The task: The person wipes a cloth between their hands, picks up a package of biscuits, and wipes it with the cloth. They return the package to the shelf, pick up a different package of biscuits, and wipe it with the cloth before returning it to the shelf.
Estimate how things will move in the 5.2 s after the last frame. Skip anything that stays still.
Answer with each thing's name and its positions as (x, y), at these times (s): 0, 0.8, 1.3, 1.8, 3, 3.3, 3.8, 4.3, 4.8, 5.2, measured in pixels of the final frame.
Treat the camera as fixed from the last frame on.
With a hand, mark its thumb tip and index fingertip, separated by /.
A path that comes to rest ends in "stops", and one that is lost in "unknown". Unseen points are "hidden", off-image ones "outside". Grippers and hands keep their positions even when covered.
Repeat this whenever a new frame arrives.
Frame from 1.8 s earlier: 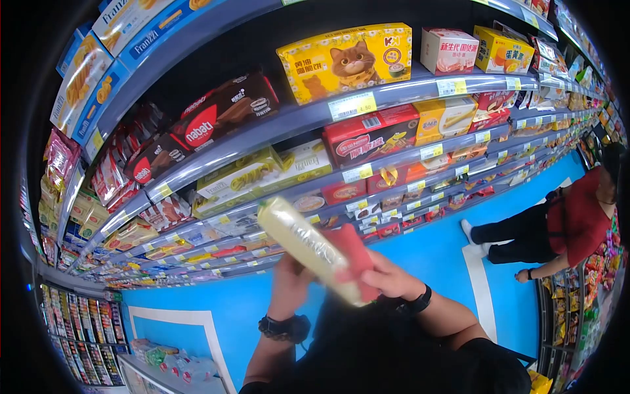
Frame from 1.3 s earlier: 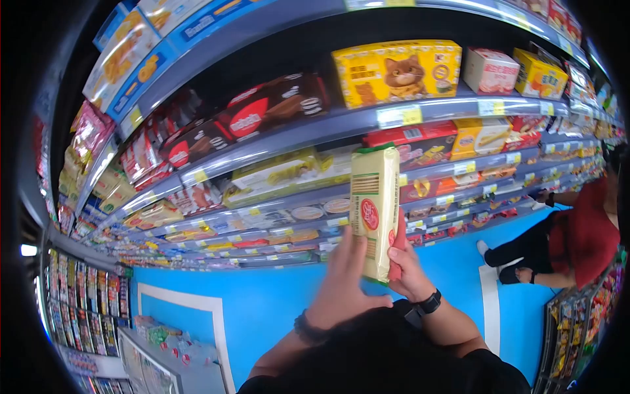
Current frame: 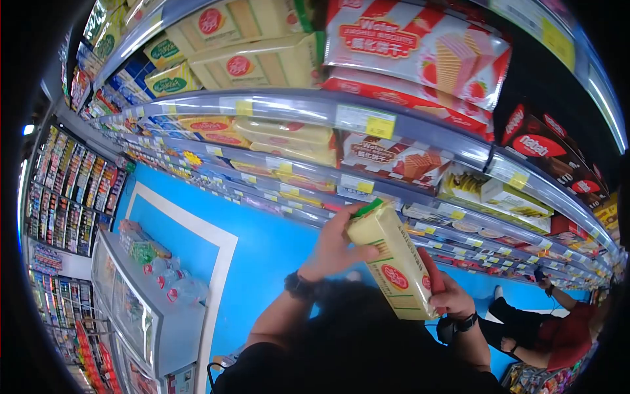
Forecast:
pale yellow cracker pack with green ends: (392, 260) (361, 221) (355, 223) (356, 229) (496, 237) (489, 213) (478, 197) (479, 193) (466, 176) hidden
red cleaning cloth: (432, 276) (424, 238) (421, 236) (421, 239) (514, 285) (508, 253) (505, 226) (504, 221) (496, 185) hidden
left hand: (377, 253)/(364, 203) (312, 204)/(312, 195) (309, 209)/(307, 200) (308, 225)/(302, 212) (422, 183)/(434, 144) (420, 182)/(428, 146) (419, 188)/(426, 148) stops
right hand: (434, 299)/(419, 252) (409, 252)/(413, 226) (408, 251)/(407, 229) (407, 248)/(408, 227) (493, 282)/(513, 264) (485, 243)/(515, 237) (484, 215)/(509, 207) (488, 208)/(511, 199) (477, 166)/(492, 164) (469, 156)/(474, 143)

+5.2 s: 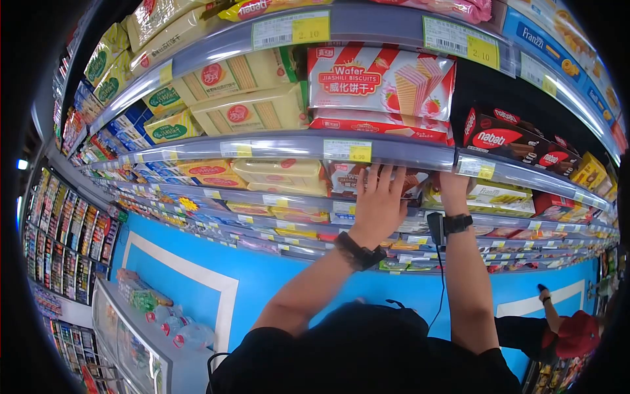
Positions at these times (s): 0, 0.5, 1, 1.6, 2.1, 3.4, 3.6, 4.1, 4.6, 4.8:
red cleaning cloth: hidden hidden hidden (461, 193) (493, 273) (509, 280) (518, 267) (521, 273) (523, 268) (528, 264)
left hand: (402, 203)/(402, 165) (401, 201)/(399, 164) (403, 203)/(403, 164) (410, 202)/(406, 163) (420, 204)/(422, 170) (510, 282)/(506, 275) (518, 280)/(515, 270) (516, 276)/(517, 263) (521, 267)/(520, 256) (529, 268)/(527, 257)
right hand: (443, 165)/(445, 152) (437, 156)/(434, 137) (436, 154)/(432, 137) (462, 188)/(462, 179) (501, 275)/(492, 258) (523, 276)/(527, 262) (522, 284)/(523, 268) (527, 275)/(524, 271) (526, 274)/(526, 265) (527, 280)/(529, 262)

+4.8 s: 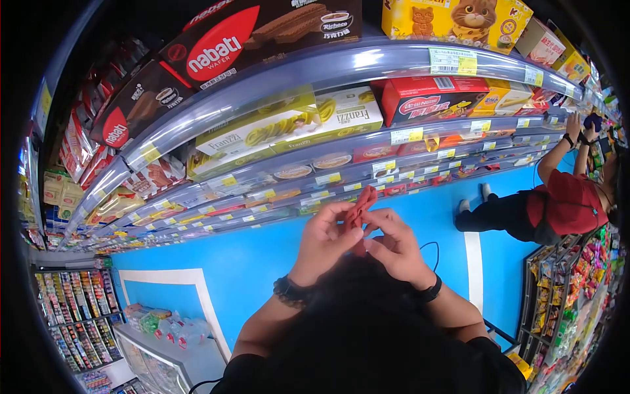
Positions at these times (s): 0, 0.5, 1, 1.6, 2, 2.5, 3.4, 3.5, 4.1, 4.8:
red cleaning cloth: (358, 218) (355, 232) (363, 229) (371, 232) (365, 231) (357, 233) (362, 241) stops
left hand: (358, 227)/(354, 206) (337, 214)/(339, 204) (349, 226)/(333, 199) (354, 245)/(349, 225) (352, 232)/(349, 228) (345, 238)/(343, 233) (358, 237)/(357, 227) (358, 236)/(356, 226) (352, 237)/(349, 226) (351, 247)/(346, 229)
right hand: (366, 244)/(361, 214) (372, 237)/(366, 216) (384, 225)/(382, 203) (384, 248)/(379, 221) (384, 227)/(385, 208) (381, 229)/(380, 213) (370, 239)/(368, 211) (371, 239)/(368, 211) (374, 227)/(370, 218) (363, 249)/(362, 238)

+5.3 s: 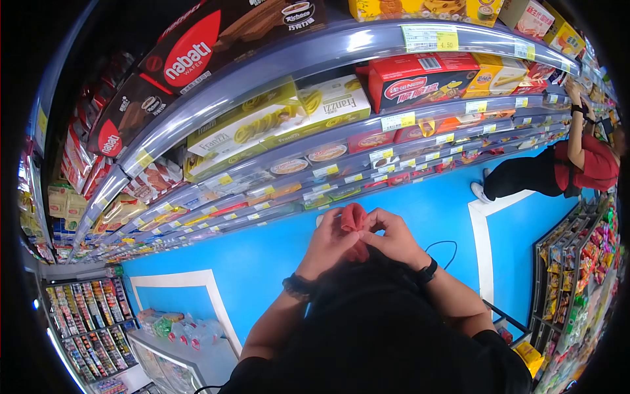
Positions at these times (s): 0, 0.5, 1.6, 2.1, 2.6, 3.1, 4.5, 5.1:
red cleaning cloth: (354, 226) (346, 238) (282, 335) (335, 318) (403, 278) (384, 287) (391, 273) (396, 269)
left hand: (354, 232)/(349, 209) (328, 236)/(335, 229) (281, 330)/(281, 325) (339, 317)/(335, 307) (400, 284)/(400, 276) (375, 281)/(373, 278) (388, 278)/(386, 276) (397, 272)/(395, 268)
right hand: (361, 234)/(364, 226) (366, 230)/(369, 227) (302, 329)/(305, 319) (336, 338)/(339, 310) (404, 280)/(403, 273) (388, 280)/(385, 277) (391, 278)/(392, 275) (401, 270)/(400, 268)

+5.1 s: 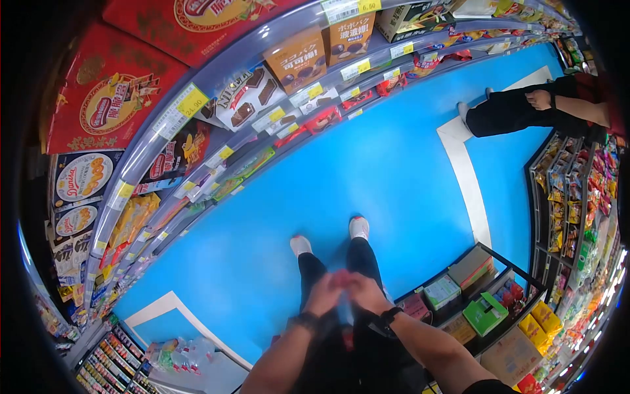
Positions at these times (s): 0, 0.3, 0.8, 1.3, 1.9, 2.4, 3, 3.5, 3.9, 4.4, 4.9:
red cleaning cloth: (341, 282) (340, 290) (329, 327) (334, 342) outside outside hidden hidden hidden hidden hidden
left hand: (343, 287)/(339, 277) (325, 296)/(323, 288) (303, 333)/(303, 327) (286, 342)/(283, 330) outside/(269, 381) outside unknown
right hand: (347, 285)/(346, 278) (352, 293)/(357, 287) (359, 330)/(364, 322) (381, 351)/(387, 339) (456, 392)/(454, 369) outside unknown

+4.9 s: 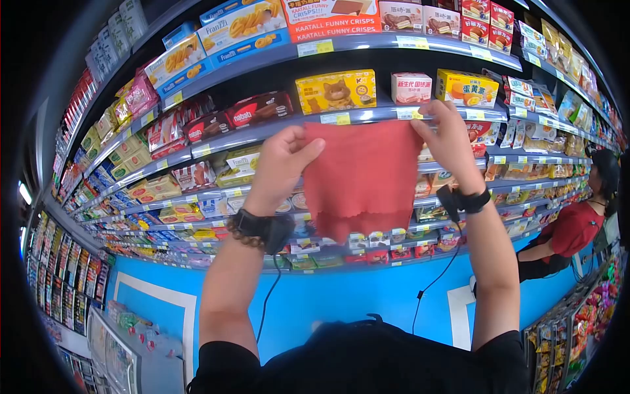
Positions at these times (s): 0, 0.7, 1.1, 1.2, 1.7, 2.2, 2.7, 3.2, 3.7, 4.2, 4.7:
red cleaning cloth: (360, 178) (319, 198) (273, 198) (263, 193) (228, 181) (208, 185) (211, 152) (205, 117) (196, 111) (194, 120) (225, 132)
left hand: (318, 144)/(318, 141) (322, 184)/(303, 177) (276, 172)/(275, 163) (265, 164)/(271, 153) (219, 138)/(224, 130) (185, 152)/(191, 144) (164, 127)/(169, 121) (156, 97)/(159, 84) (142, 97)/(141, 97) (137, 101)/(139, 100) (186, 124)/(186, 117)
right hand: (415, 119)/(424, 120) (319, 170)/(323, 176) (285, 179)/(291, 181) (264, 189)/(273, 192) (280, 205)/(283, 170) (248, 211)/(240, 201) (263, 116)/(254, 109) (273, 45)/(249, 44) (273, 25)/(256, 23) (262, 26)/(256, 29) (278, 85)/(281, 82)

